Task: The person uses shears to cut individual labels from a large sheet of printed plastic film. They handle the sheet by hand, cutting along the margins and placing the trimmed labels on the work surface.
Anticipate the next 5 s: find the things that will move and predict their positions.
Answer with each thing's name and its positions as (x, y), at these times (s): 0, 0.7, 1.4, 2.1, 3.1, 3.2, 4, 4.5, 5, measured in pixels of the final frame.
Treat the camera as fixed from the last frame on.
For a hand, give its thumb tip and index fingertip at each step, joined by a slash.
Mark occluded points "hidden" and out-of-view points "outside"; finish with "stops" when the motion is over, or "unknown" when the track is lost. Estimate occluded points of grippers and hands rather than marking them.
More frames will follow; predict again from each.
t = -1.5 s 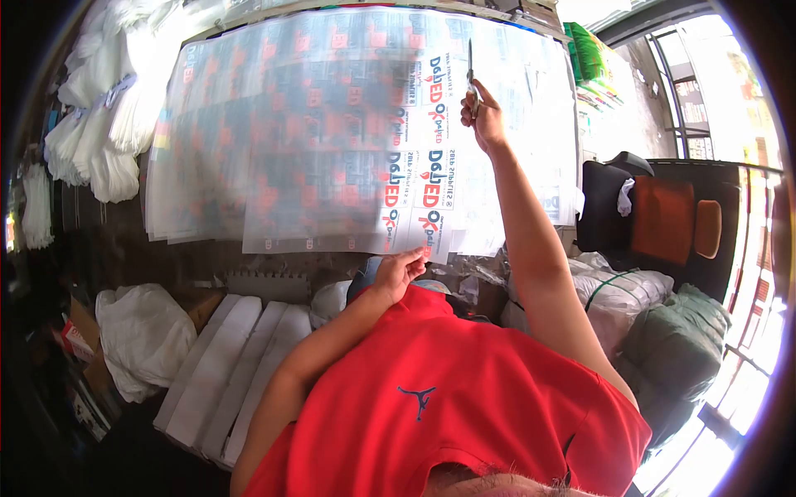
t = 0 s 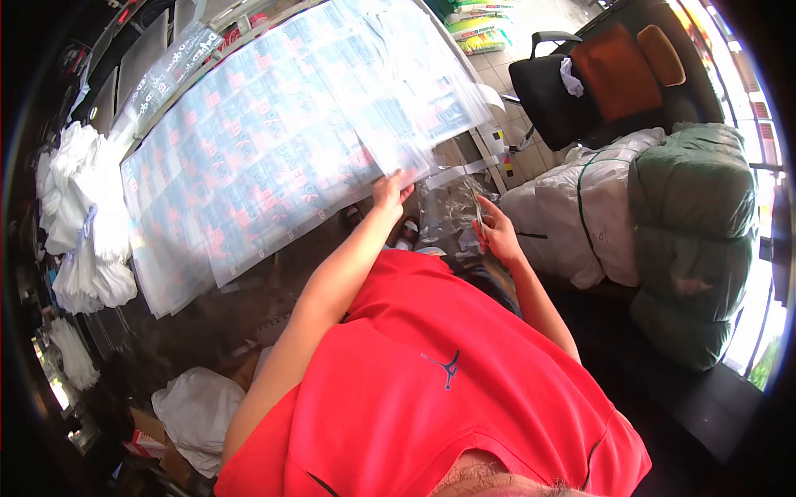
metal shears: (479, 217) (381, 237) (347, 230) (344, 226) (332, 213) (330, 211) (328, 199) (322, 189) (319, 185)
printed plastic film sheet: (298, 189) (257, 203) (259, 207) (255, 206) (248, 203) stops
left hand: (402, 166)/(400, 166) (312, 211)/(316, 212) (322, 204)/(326, 202) (319, 203)/(324, 202) (314, 208)/(318, 208) (314, 208)/(318, 208) (312, 213)/(316, 210) stops
right hand: (474, 221)/(478, 196) (393, 249)/(387, 233) (351, 246)/(352, 223) (352, 250)/(350, 222) (331, 223)/(332, 201) (330, 223)/(332, 202) (327, 205)/(328, 185) (316, 195)/(322, 177) (311, 190)/(319, 173)

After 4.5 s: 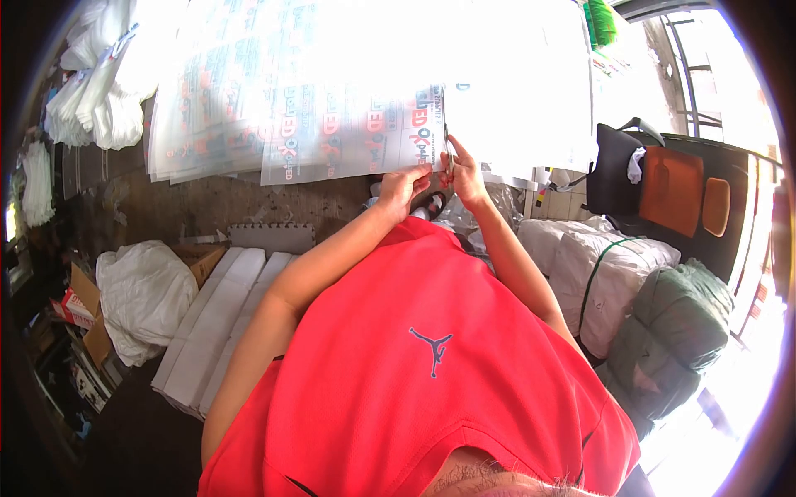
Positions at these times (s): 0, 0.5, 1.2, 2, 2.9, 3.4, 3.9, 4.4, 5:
metal shears: (446, 147) (446, 141) (447, 112) (447, 82) (444, 68) (445, 58) (443, 49) (442, 33) outside
printed plastic film sheet: (356, 112) (355, 114) (357, 111) (356, 103) (352, 101) (352, 101) (351, 95) (349, 94) (350, 83)
left hand: (426, 164)/(428, 163) (427, 167)/(429, 166) (424, 177)/(427, 177) (419, 177)/(422, 179) (413, 179)/(417, 185) (411, 182)/(414, 187) (410, 183)/(411, 185) (407, 185)/(408, 187) (410, 173)/(412, 173)
right hand: (443, 151)/(448, 134) (441, 143)/(448, 129) (443, 112)/(448, 102) (444, 84)/(446, 74) (442, 71)/(445, 65) (441, 59)/(444, 53) (440, 50)/(443, 46) (441, 39)/(437, 33) (457, 1)/outside

